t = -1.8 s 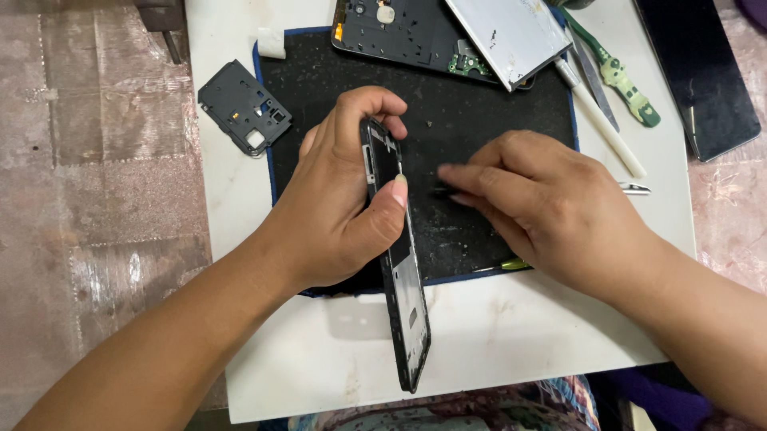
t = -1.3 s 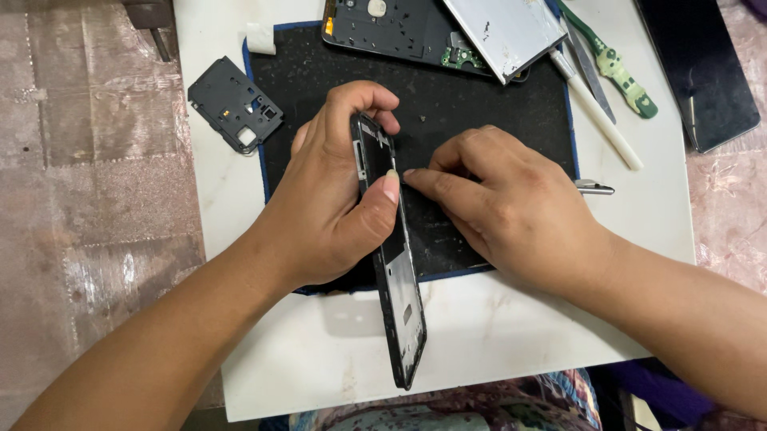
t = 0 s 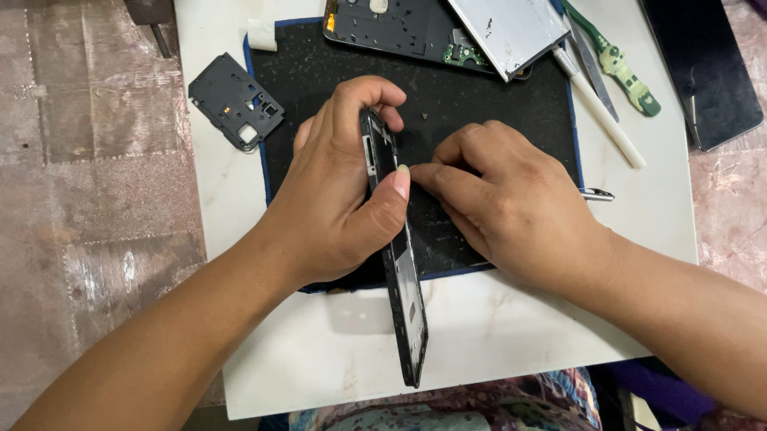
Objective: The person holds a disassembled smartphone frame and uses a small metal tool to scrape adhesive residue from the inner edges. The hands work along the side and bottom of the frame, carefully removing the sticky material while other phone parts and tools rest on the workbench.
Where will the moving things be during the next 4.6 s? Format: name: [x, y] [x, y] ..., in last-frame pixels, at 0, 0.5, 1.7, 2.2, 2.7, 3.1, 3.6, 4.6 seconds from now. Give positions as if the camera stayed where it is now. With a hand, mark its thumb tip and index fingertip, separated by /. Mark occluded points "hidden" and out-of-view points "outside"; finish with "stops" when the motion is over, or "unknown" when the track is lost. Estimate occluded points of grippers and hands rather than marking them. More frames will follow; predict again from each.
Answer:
black smartphone frame: [399, 251] [399, 251] [386, 212] stops
silver metal utility knife: [593, 194] [602, 205] [583, 208] [583, 194] [588, 203] [590, 203] [585, 205] [594, 170]
left hand: [405, 178]/[389, 105] [407, 183]/[390, 104] [387, 139]/[365, 68] stops
right hand: [440, 201]/[420, 175] [458, 245]/[420, 209] [427, 211]/[412, 192] [427, 225]/[415, 213] [432, 210]/[417, 197] [435, 212]/[419, 193] [429, 213]/[411, 193] [454, 214]/[424, 202]

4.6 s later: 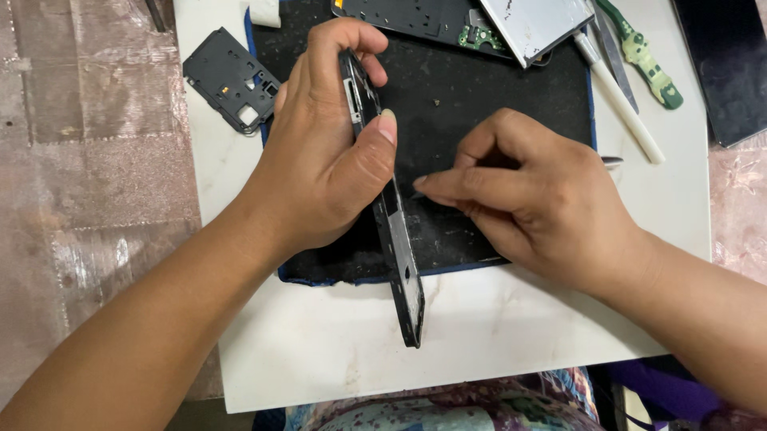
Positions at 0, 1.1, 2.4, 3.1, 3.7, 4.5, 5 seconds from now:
silver metal utility knife: [609, 162] [608, 186] [607, 189] [598, 197] [597, 192] [598, 194] [604, 206]
left hand: [391, 128]/[370, 51] [393, 127]/[368, 53] [382, 136]/[365, 55] [377, 137]/[357, 56] [372, 141]/[355, 60] [384, 129]/[360, 61] [379, 132]/[362, 57]
right hand: [458, 205]/[428, 191] [442, 226]/[424, 213] [440, 231]/[436, 218] [435, 237]/[427, 223] stops

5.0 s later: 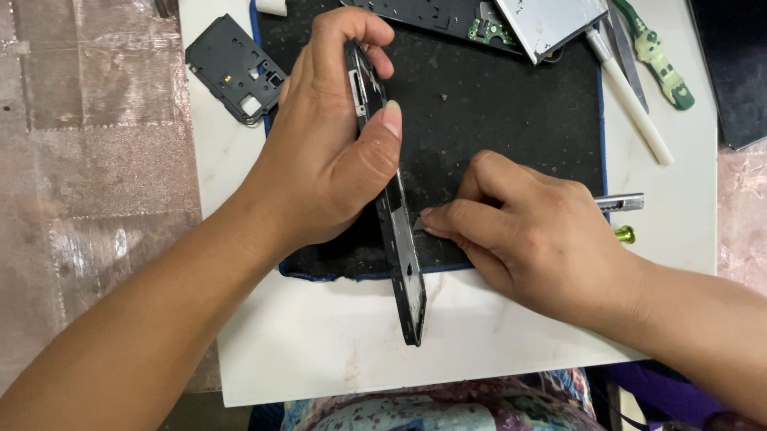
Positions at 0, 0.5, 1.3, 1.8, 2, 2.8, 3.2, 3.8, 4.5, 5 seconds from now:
black smartphone frame: [392, 199] [392, 200] [384, 205] [375, 188] [373, 182] [380, 181] [384, 179] [387, 175] [391, 177] [394, 185]
silver metal utility knife: [615, 204] [617, 208] [686, 168] [542, 243] [557, 240] [604, 252] [601, 244] [611, 244] [616, 212] [635, 235]
lime green screwdriver: [622, 235] [622, 235] [622, 235] [622, 235] [540, 267] [576, 91] stops
left hand: [389, 122]/[373, 45] [389, 119]/[372, 43] [380, 126]/[367, 61] [374, 102]/[355, 19] [362, 98]/[344, 2] [385, 105]/outside [393, 106]/outside [391, 104]/outside [401, 102]/outside [396, 259]/[417, 125]
right hand: [445, 235]/[435, 222] [454, 238]/[424, 221] [494, 199]/[478, 184] [511, 290]/[519, 226] [524, 267]/[525, 243] [431, 233]/[429, 216] [446, 230]/[425, 209] [449, 243]/[420, 209] [447, 211]/[435, 194] [460, 224]/[431, 191]

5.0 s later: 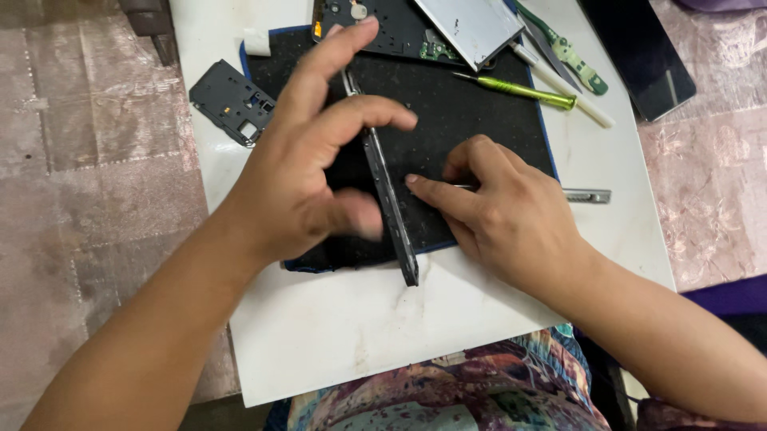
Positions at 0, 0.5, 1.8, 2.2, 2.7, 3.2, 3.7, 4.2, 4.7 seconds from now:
black smartphone frame: [380, 174] [382, 163] [382, 147] stops
silver metal utility knife: [579, 195] [605, 162] [552, 130] [552, 133] [552, 130] [553, 133] [553, 134] stops
left hand: [388, 229]/[392, 127] [422, 242]/[377, 67] [423, 254]/[399, 87] [422, 254]/[403, 88] [429, 246]/[397, 87] [428, 254]/[397, 89] [432, 243]/[397, 91] [431, 249]/[398, 92] [430, 250]/[397, 94]
right hand: [440, 211]/[411, 184] [442, 180]/[438, 164] [415, 166]/[413, 155] [414, 164]/[410, 154] [418, 174]/[411, 161] [421, 180]/[414, 170] [425, 194]/[418, 182] [427, 198]/[421, 186] [429, 199]/[424, 187]

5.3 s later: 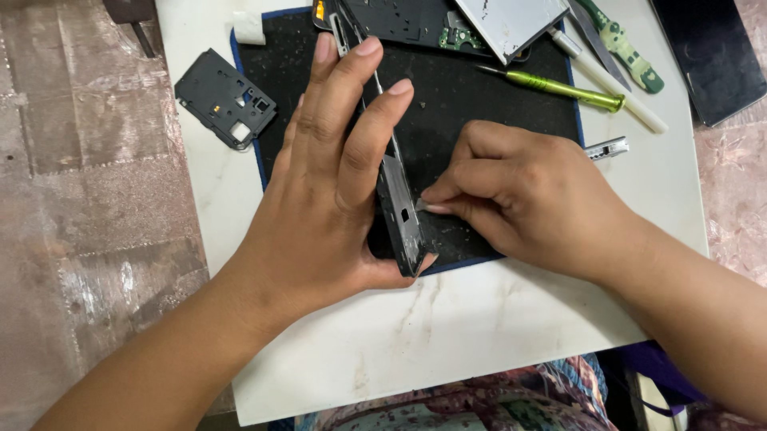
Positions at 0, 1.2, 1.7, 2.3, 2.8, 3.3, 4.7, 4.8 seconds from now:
silver metal utility knife: [602, 150] [609, 183] [612, 185] [609, 176] [611, 171] [608, 177] stops
left hand: [449, 272]/[405, 102] [446, 263]/[404, 101] [447, 259]/[407, 101] [450, 262]/[409, 100] [449, 262]/[405, 103] [447, 255]/[406, 100] [443, 261]/[406, 105] [435, 266]/[405, 106]
right hand: [444, 214]/[436, 199] [443, 202]/[430, 187] [441, 199]/[427, 185] [438, 192]/[432, 179] [445, 200]/[430, 189] [448, 200]/[423, 184] [457, 221]/[426, 191] [458, 234]/[426, 201]

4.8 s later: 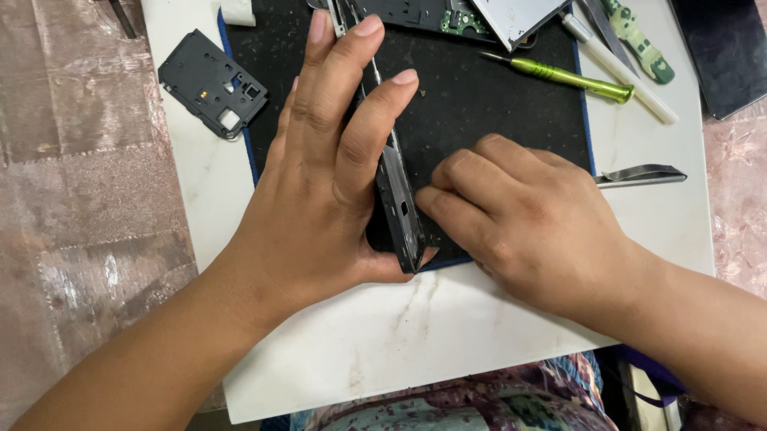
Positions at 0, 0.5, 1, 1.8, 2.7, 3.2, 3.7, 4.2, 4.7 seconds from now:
silver metal utility knife: [626, 176] [617, 174] [618, 167] [617, 167] [614, 162] [618, 172] [619, 173] [622, 171] [617, 161]
left hand: [433, 262]/[405, 91] [447, 253]/[404, 89] [446, 254]/[406, 86] [442, 258]/[407, 85] [438, 266]/[410, 89] [442, 263]/[403, 90] [446, 257]/[410, 86] [442, 264]/[405, 92] [445, 257]/[405, 89]
right hand: [458, 230]/[426, 194] [442, 197]/[432, 177] [449, 206]/[425, 182] [455, 209]/[429, 190] [446, 226]/[444, 213] [440, 217]/[443, 208] [441, 217]/[444, 205] [446, 221]/[446, 207] [447, 233]/[450, 222]

